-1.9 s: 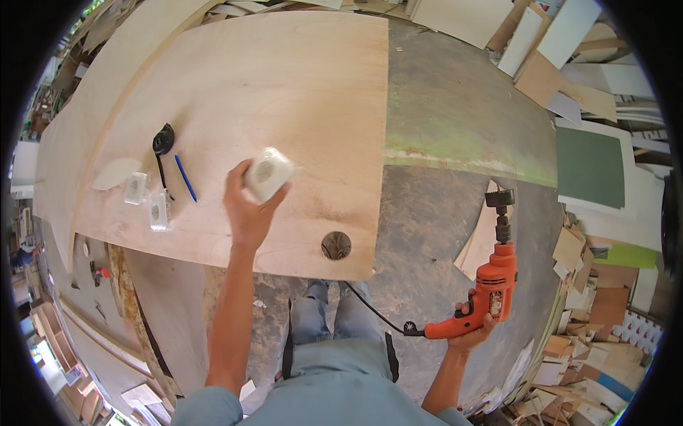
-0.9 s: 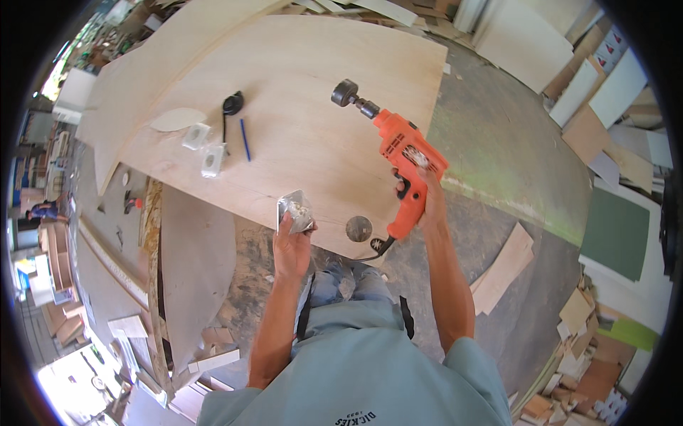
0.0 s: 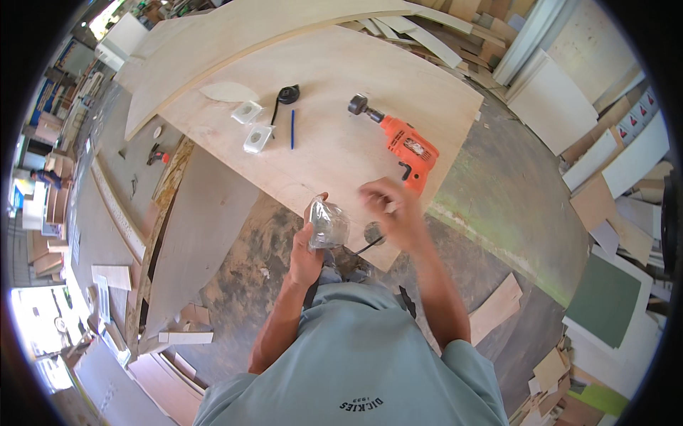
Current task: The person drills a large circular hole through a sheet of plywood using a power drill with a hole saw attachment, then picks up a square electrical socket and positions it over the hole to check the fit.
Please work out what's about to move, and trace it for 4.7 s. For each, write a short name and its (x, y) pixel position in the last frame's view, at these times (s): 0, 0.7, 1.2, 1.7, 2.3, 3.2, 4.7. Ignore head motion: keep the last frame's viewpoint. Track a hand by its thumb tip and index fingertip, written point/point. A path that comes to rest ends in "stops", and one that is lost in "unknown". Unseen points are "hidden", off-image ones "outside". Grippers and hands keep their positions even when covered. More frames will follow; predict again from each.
white square electrical socket: (327, 225) (319, 240) (314, 272) (337, 280) (326, 254) (312, 218) (354, 212)
clear plastic wrapper: (327, 225) (319, 240) (317, 275) (339, 277) (343, 265) (311, 225) (296, 165)
left hand: (306, 222)/(323, 200) (335, 245)/(313, 227) (311, 250)/(342, 245) (341, 260)/(352, 253) (340, 244)/(340, 247) (299, 184)/(303, 190) (289, 159)/(277, 145)
right hand: (368, 195)/(367, 189) (334, 223)/(336, 223) (335, 260)/(329, 252) (362, 263)/(360, 262) (352, 246)/(353, 248) (392, 276)/(392, 267) (370, 224)/(361, 228)

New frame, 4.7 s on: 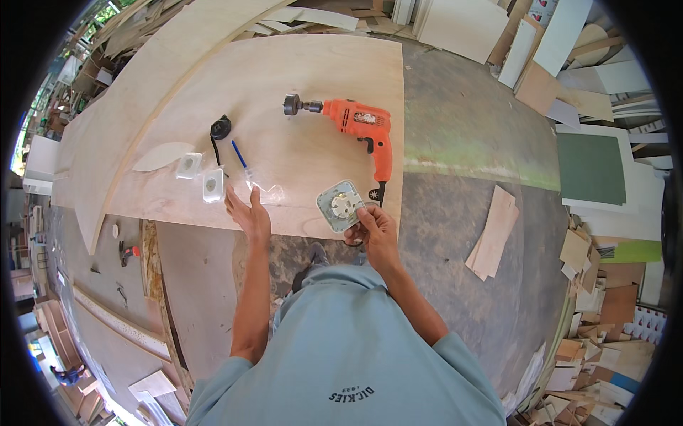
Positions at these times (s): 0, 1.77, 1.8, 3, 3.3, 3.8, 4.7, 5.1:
orange power drill with hole saw: (359, 118) (377, 130) (385, 133) (487, 189) (486, 183) stops
white square electrical socket: (341, 206) (361, 210) (363, 211) stops
left hand: (253, 189)/(234, 182) (367, 223)/(354, 191) (368, 225)/(356, 192) (365, 232)/(347, 200) (357, 238)/(355, 198) (365, 228)/(341, 213) (372, 235)/(350, 194) (355, 235)/(355, 188)
right hand: (362, 209)/(355, 217) (389, 164)/(390, 165) (397, 169)/(398, 169) (477, 237)/(473, 244) stops

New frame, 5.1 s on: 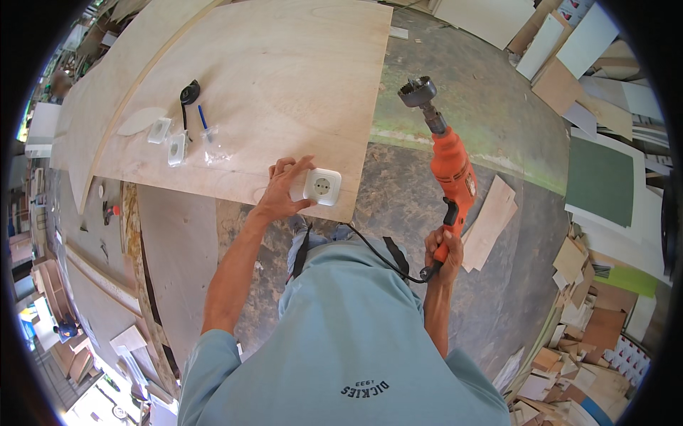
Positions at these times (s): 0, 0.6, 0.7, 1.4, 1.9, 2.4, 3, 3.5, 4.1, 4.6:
orange power drill with hole saw: (454, 169) (453, 170) (453, 170) (444, 189) (435, 212) (443, 206) (443, 200) (433, 209) (356, 241) (301, 249)
left hand: (312, 208)/(314, 158) (313, 208)/(312, 156) (312, 208)/(312, 156) (319, 209)/(316, 154) (320, 208)/(318, 156) (322, 207)/(319, 154) (322, 208)/(316, 154) (324, 228)/(336, 205) (306, 220)/(353, 222) (263, 230)/(338, 226)
right hand: (451, 231)/(444, 236) (449, 236)/(444, 234) (449, 236)/(443, 234) (411, 265)/(415, 242) (391, 285)/(395, 270) (404, 278)/(408, 259) (409, 275)/(410, 265) (404, 286)/(412, 276) (363, 321)/(391, 292) (317, 309)/(336, 262)

